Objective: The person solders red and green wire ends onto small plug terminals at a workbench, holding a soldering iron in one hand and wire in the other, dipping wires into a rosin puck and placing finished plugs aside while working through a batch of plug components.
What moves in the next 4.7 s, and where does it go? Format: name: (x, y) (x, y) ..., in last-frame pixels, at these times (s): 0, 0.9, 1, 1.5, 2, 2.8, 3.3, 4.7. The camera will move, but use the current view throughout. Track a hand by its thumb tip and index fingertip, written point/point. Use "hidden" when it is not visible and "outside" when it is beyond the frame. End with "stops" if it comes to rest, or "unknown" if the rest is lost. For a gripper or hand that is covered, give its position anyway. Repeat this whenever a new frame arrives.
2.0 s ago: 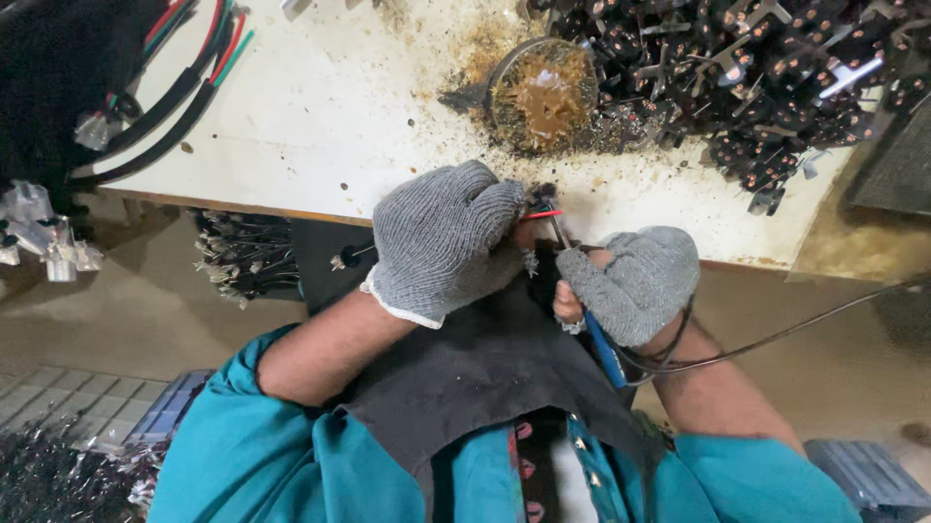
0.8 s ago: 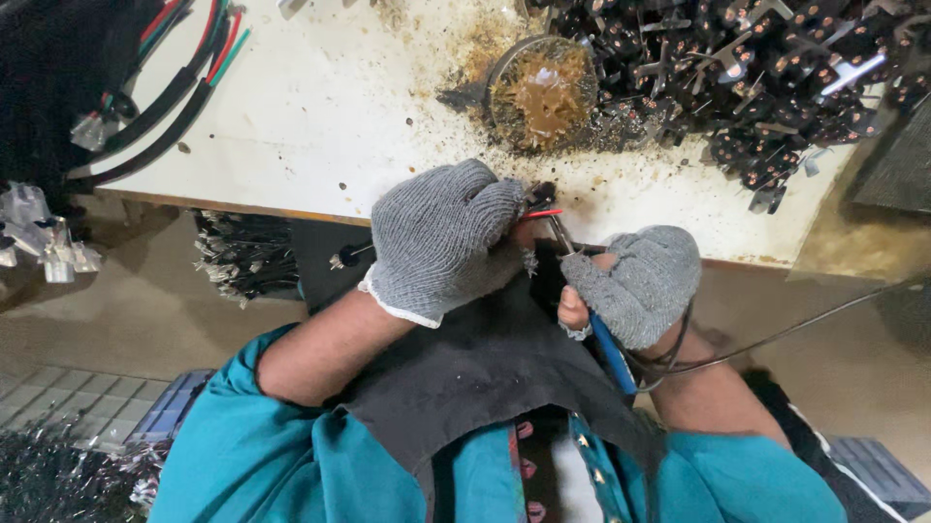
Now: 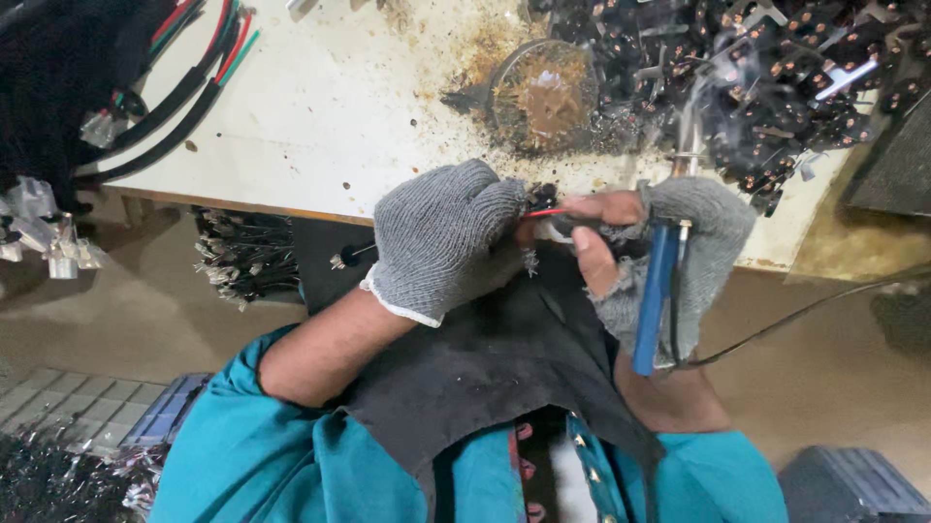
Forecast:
blue-handled soldering iron: (669, 232) (650, 233) (648, 236) (654, 241) (673, 293) (678, 258) (651, 269) (595, 236)
black cable with red and green wires: (527, 216) (514, 230) (523, 237) (514, 239) (504, 245) (452, 111) (463, 257) (509, 217)
small black plug with copper terminals: (543, 196) (544, 196) (547, 210) (546, 185) (497, 175) (469, 26) (523, 201) (526, 206)
left hand: (524, 236)/(509, 212) (529, 246)/(520, 212) (524, 246)/(516, 225) (520, 263)/(518, 239) (509, 237)/(483, 238) (490, 119)/(460, 119) (488, 276)/(469, 253) (508, 229)/(509, 199)
right hand: (587, 218)/(645, 197) (558, 228)/(615, 211) (550, 229)/(583, 220) (558, 247)/(577, 237) (564, 256)/(575, 252) (583, 220)/(597, 217) (558, 238)/(585, 210) (561, 236)/(547, 203)

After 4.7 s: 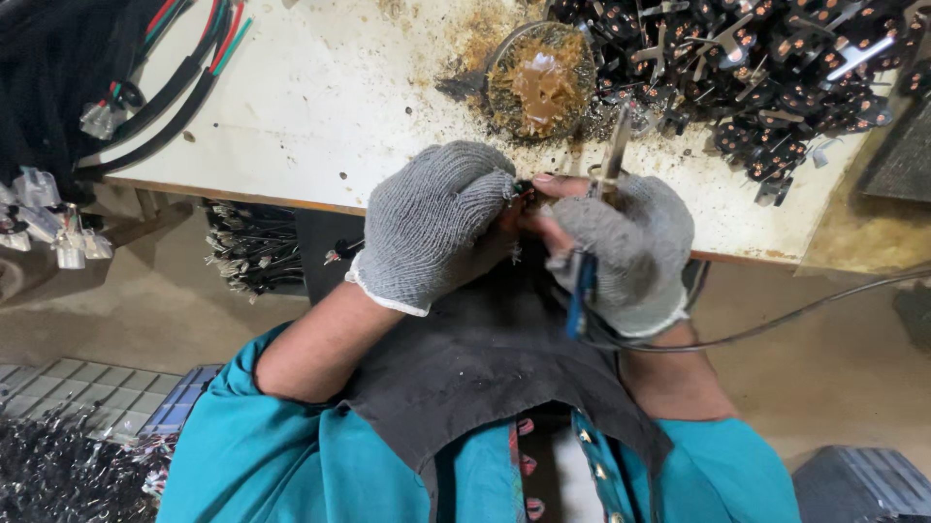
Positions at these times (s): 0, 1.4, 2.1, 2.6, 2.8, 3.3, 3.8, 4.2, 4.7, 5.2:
blue-handled soldering iron: (596, 225) (586, 299) (600, 294) (586, 303) (591, 305) (586, 301) (743, 276) (811, 217) (631, 252) (616, 225)
small black plug with copper terminals: hidden hidden hidden hidden hidden hidden hidden (717, 144) (567, 214) (554, 183)
right hand: (561, 226)/(548, 192) (559, 286)/(568, 286) (575, 285)/(574, 256) (567, 288)/(561, 273) (556, 289)/(560, 277) (561, 291)/(565, 273) (683, 226)/(706, 212) (697, 166)/(739, 172) (575, 214)/(584, 221) (573, 199)/(570, 189)

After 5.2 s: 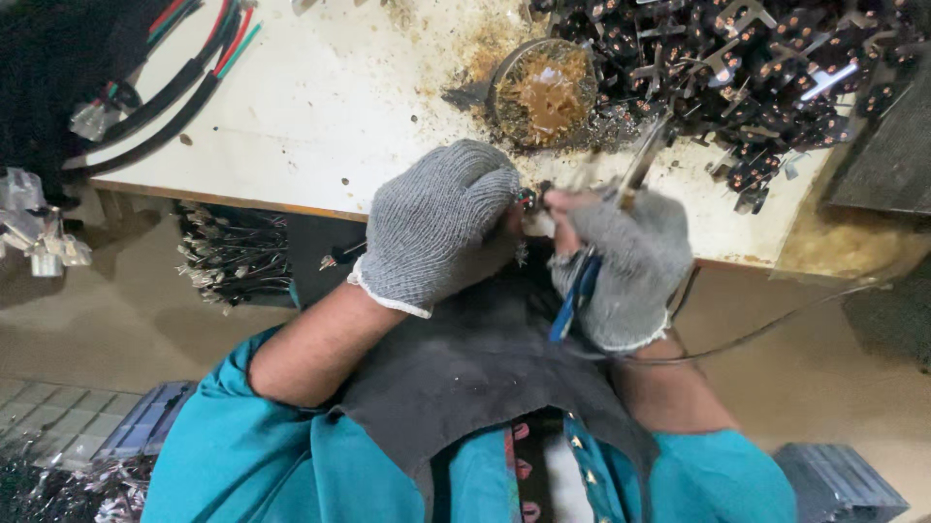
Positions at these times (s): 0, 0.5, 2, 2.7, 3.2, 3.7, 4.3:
blue-handled soldering iron: (608, 232) (567, 245) (608, 213) (606, 219) (605, 221) (670, 274) (651, 330)
black cable with red and green wires: (164, 134) (164, 134) hidden (185, 80) (106, 352) (514, 270) (490, 267)
right hand: (567, 208)/(564, 198) (551, 231)/(563, 202) (580, 187)/(582, 169) (553, 202)/(558, 181) (552, 197)/(563, 197) (558, 272)/(562, 250) (546, 278)/(552, 282)

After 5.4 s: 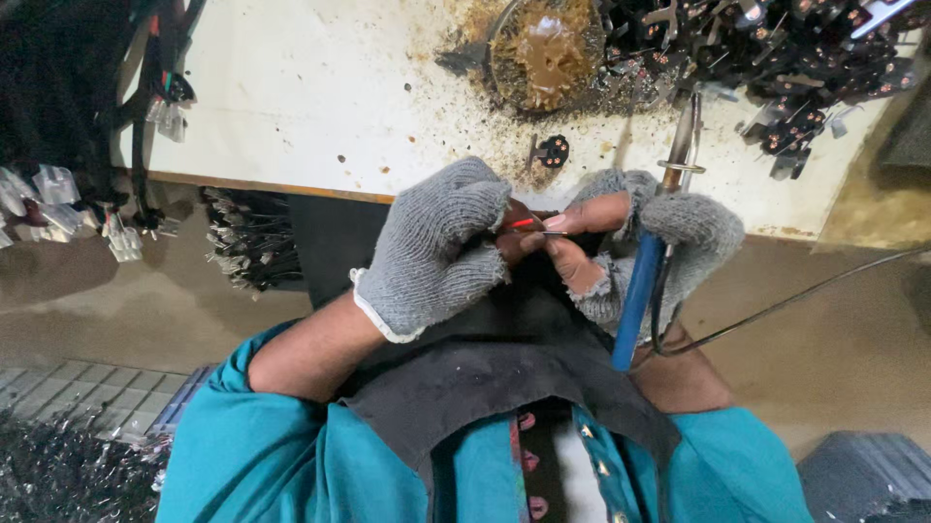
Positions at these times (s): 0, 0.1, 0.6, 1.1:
blue-handled soldering iron: (658, 230) (657, 230) (657, 231) (676, 241)
black cable with red and green wires: (505, 232) (500, 231) (496, 234) (472, 248)
left hand: (523, 248)/(509, 227) (519, 246)/(511, 227) (518, 252)/(498, 223) (499, 229)/(488, 218)
right hand: (554, 244)/(573, 230) (551, 247)/(571, 233) (557, 241)/(566, 219) (567, 223)/(578, 219)

